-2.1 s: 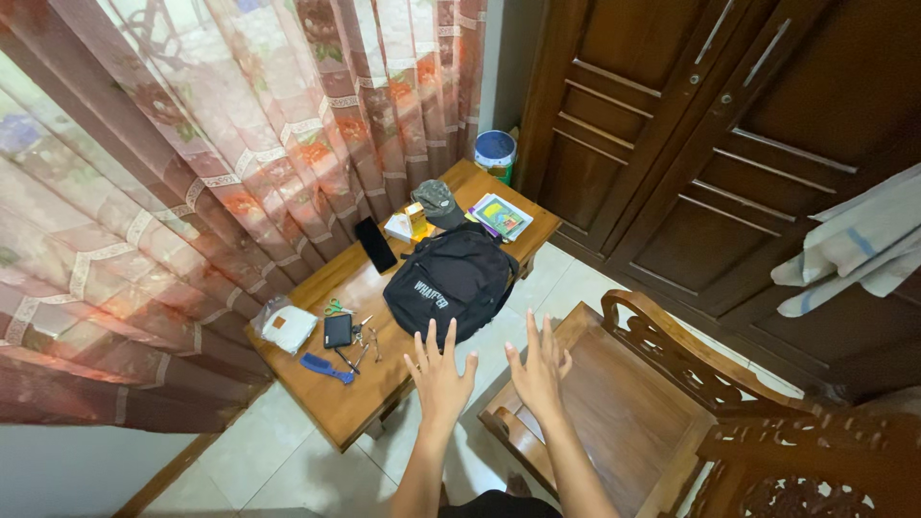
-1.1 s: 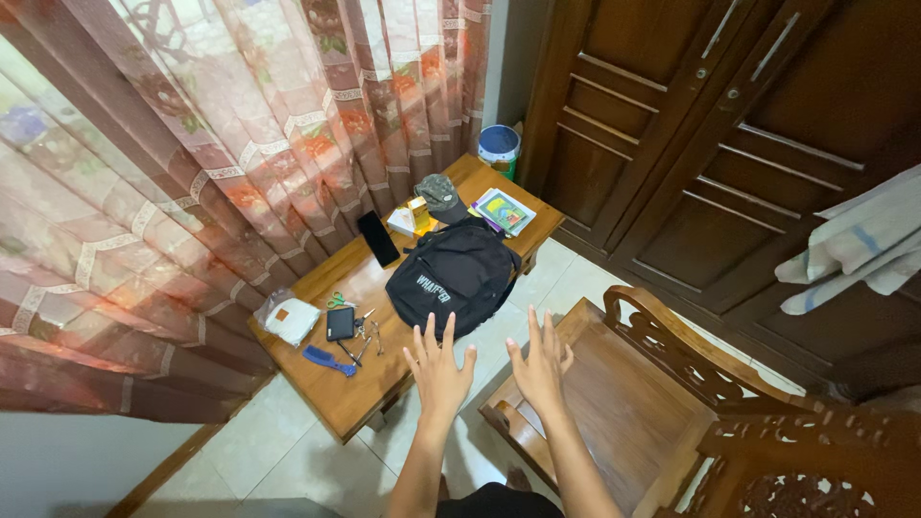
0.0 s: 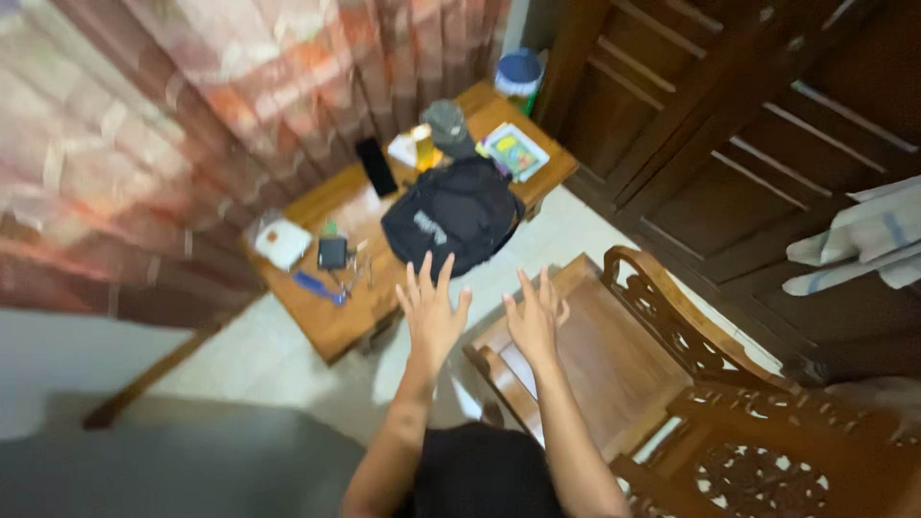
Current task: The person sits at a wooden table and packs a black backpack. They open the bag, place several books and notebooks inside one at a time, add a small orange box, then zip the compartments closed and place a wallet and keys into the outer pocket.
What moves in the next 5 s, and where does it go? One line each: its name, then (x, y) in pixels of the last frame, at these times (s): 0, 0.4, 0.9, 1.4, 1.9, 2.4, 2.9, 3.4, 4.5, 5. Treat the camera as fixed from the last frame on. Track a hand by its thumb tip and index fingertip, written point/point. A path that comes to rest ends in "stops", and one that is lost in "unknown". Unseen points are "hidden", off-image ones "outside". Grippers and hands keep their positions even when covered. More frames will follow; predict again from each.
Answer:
black backpack: (452, 216) (452, 216) (452, 216) (452, 216) (452, 216) (452, 216) (452, 216) (452, 216) (437, 208) (434, 212)
left hand: (468, 293)/(450, 260) (459, 302)/(433, 273) (394, 224)/(374, 197) (374, 165)/(354, 143) (421, 156)/(403, 139) (438, 183)/(424, 173) (455, 205)/(443, 200) (456, 214)/(444, 207) (429, 213)/(426, 215) (422, 202)/(418, 206)
right hand: (505, 302)/(520, 273) (502, 302)/(509, 269) (452, 231)/(464, 205) (410, 172)/(414, 143) (433, 184)/(430, 171) (446, 190)/(442, 178) (466, 208)/(460, 201) (470, 210)/(466, 201) (459, 217)/(455, 195) (438, 205)/(434, 196)

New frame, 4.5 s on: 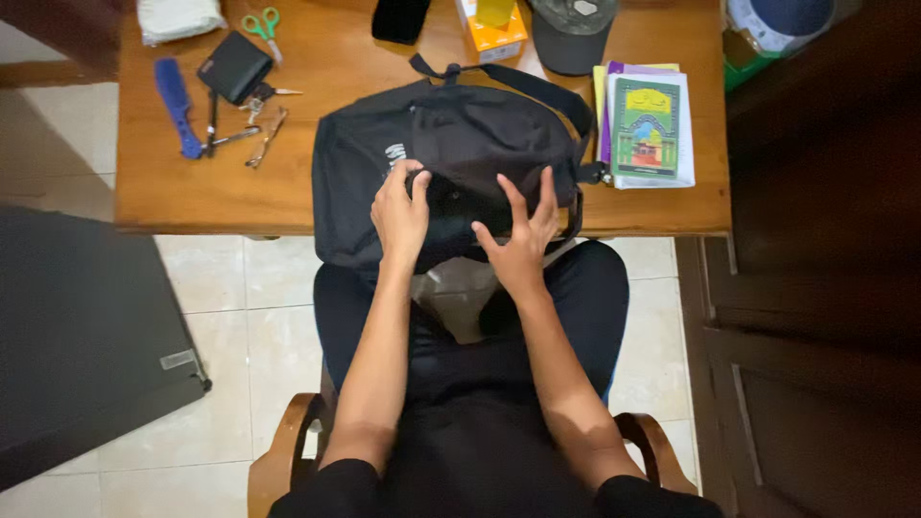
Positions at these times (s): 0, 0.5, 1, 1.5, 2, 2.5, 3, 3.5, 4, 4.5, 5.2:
black backpack: (449, 176) (405, 192) (387, 188) (407, 167) (434, 180) (430, 184) (429, 191) (419, 205) (417, 198) (417, 194) (413, 190)
left hand: (423, 173)/(417, 169) (392, 147)/(383, 149) (375, 162)/(364, 162) (454, 189)/(432, 157) (511, 236)/(503, 224) (516, 197)/(509, 189) (500, 197)/(487, 192) (469, 221)/(462, 216) (457, 212)/(457, 197) (440, 199)/(439, 192) (328, 179)/(338, 174)
right hand: (475, 227)/(501, 181) (429, 181)/(434, 157) (422, 165)/(431, 162) (519, 156)/(526, 158) (542, 150)/(553, 147) (525, 173)/(531, 166) (523, 163)/(527, 160) (499, 154)/(504, 147) (471, 135)/(472, 130) (441, 125)/(447, 122) (401, 114)/(407, 95)

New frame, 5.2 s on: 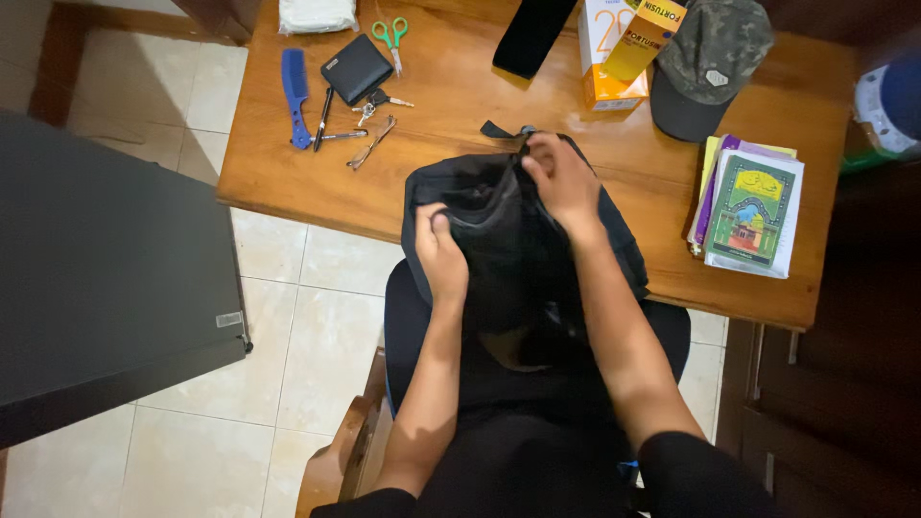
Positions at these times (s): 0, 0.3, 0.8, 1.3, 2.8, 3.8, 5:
black backpack: (511, 237) (516, 239) (514, 228) (509, 174) (524, 207) stops
green illustrated book: (751, 213) (751, 213) (751, 213) (751, 213) (751, 213) (768, 258) (598, 245)
left hand: (439, 213)/(447, 209) (468, 175)/(449, 162) (480, 219)/(490, 192) (469, 125)/(462, 58) (683, 332)/(732, 294) (783, 306)/(797, 264) (542, 248)/(531, 205)
right hand: (524, 163)/(534, 145) (552, 249)/(578, 207) (597, 201)/(601, 193) (607, 152)/(611, 137) (768, 314)/(810, 303) (832, 318)/(859, 326) (669, 280)/(683, 257)

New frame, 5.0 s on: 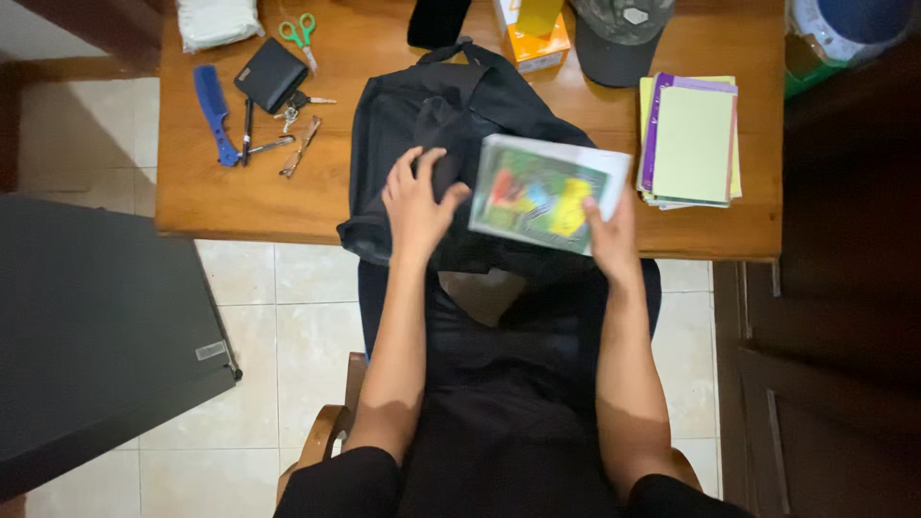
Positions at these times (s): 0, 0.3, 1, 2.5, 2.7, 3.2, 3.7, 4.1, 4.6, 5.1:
black backpack: (453, 158) (466, 164) (458, 162) (459, 184) (459, 184) (459, 184) (461, 159) (444, 164) (498, 169) (498, 169)
green illustrated book: (544, 194) (542, 202) (469, 173) (456, 178) (456, 178) (456, 178) (456, 178) hidden hidden hidden
pale yellow-green notebook: (692, 142) (692, 142) (692, 142) (738, 165) (672, 160) (566, 163) (501, 181) (422, 177) hidden hidden
left hand: (464, 193)/(441, 154) (440, 177)/(432, 151) (440, 173)/(413, 126) (676, 197)/(640, 146) (663, 180)/(644, 144) (532, 196)/(503, 167) (393, 165)/(385, 141) (409, 185)/(386, 145) (652, 215)/(663, 187) (670, 227)/(664, 192)
right hand: (587, 197)/(597, 175) (571, 202)/(581, 185) (489, 167)/(495, 145) (734, 208)/(759, 208) (691, 215)/(729, 195) (605, 196)/(629, 173) (538, 190)/(551, 171) (448, 185)/(464, 154) (673, 196)/(682, 181) (703, 181)/(727, 179)

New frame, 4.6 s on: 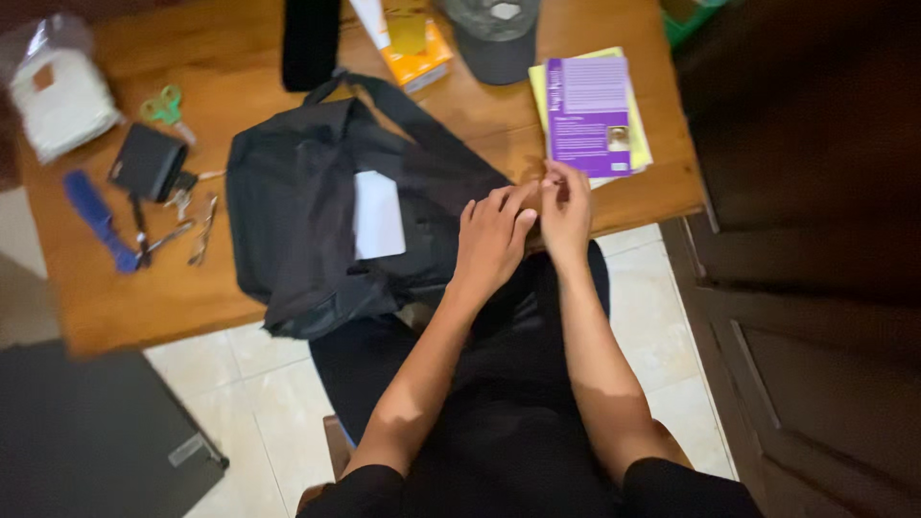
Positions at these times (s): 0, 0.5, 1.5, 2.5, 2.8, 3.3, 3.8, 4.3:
black backpack: (357, 213) (357, 213) (335, 221) (360, 208) (360, 208) (360, 208) (360, 208) (347, 213)
purple book: (589, 115) (565, 116) (375, 229) hidden hidden hidden hidden hidden
yellow printed booklet: hidden hidden (572, 106) (572, 106) (574, 103) (574, 129) (485, 132) (438, 184)
left hand: (528, 216)/(530, 184) (552, 218)/(537, 185) (287, 259)/(250, 251) (569, 201)/(565, 171) (567, 147)/(550, 123) (568, 152)/(561, 137) (505, 178)/(462, 156) (299, 233)/(285, 229)
right hand: (549, 183)/(552, 166) (578, 153)/(600, 144) (367, 211)/(368, 189) (600, 155)/(629, 131) (604, 153)/(648, 125) (609, 180)/(634, 160) (533, 186)/(556, 159) (490, 194)/(487, 182)

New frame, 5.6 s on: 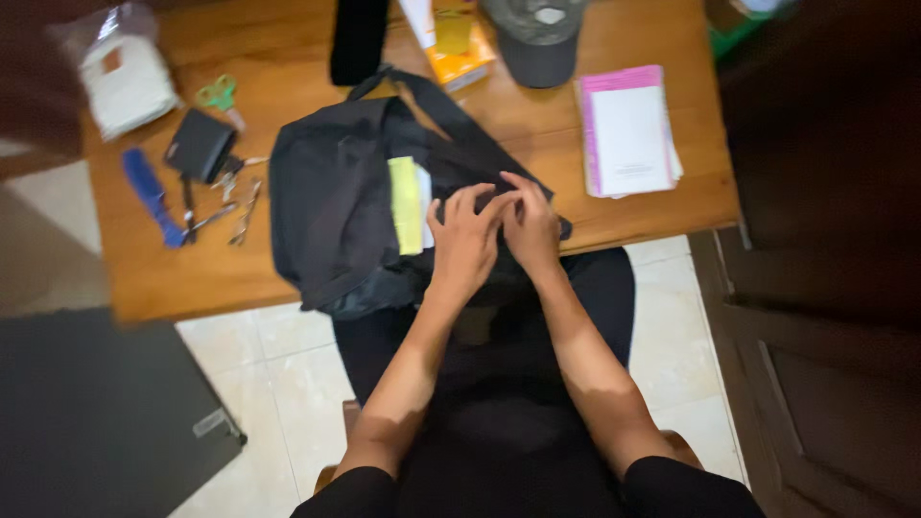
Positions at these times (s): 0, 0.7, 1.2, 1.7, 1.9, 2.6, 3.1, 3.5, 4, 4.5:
white and pink books: (626, 134) (626, 134) (628, 156) (610, 146) (610, 156) (665, 145) (660, 143) (689, 136) (603, 154) (461, 174)
teal patterned notebook: hidden hidden hidden (521, 94) (510, 105) (541, 105) (547, 140) (581, 150) (624, 129) (624, 129)
left hand: (497, 220)/(513, 192) (625, 181)/(604, 133) (606, 177)/(604, 153) (573, 187)/(565, 165) (566, 185)/(554, 160) (618, 168)/(601, 152) (619, 175)/(603, 154) (633, 164)/(618, 141) (594, 178)/(551, 141) (433, 202)/(407, 194)
right hand: (510, 198)/(508, 173) (642, 176)/(680, 162) (649, 191)/(674, 185) (636, 192)/(655, 175) (642, 195)/(656, 181) (678, 207)/(703, 181) (705, 191)/(716, 173) (709, 184)/(731, 174) (647, 192)/(675, 170) (497, 219)/(537, 178)

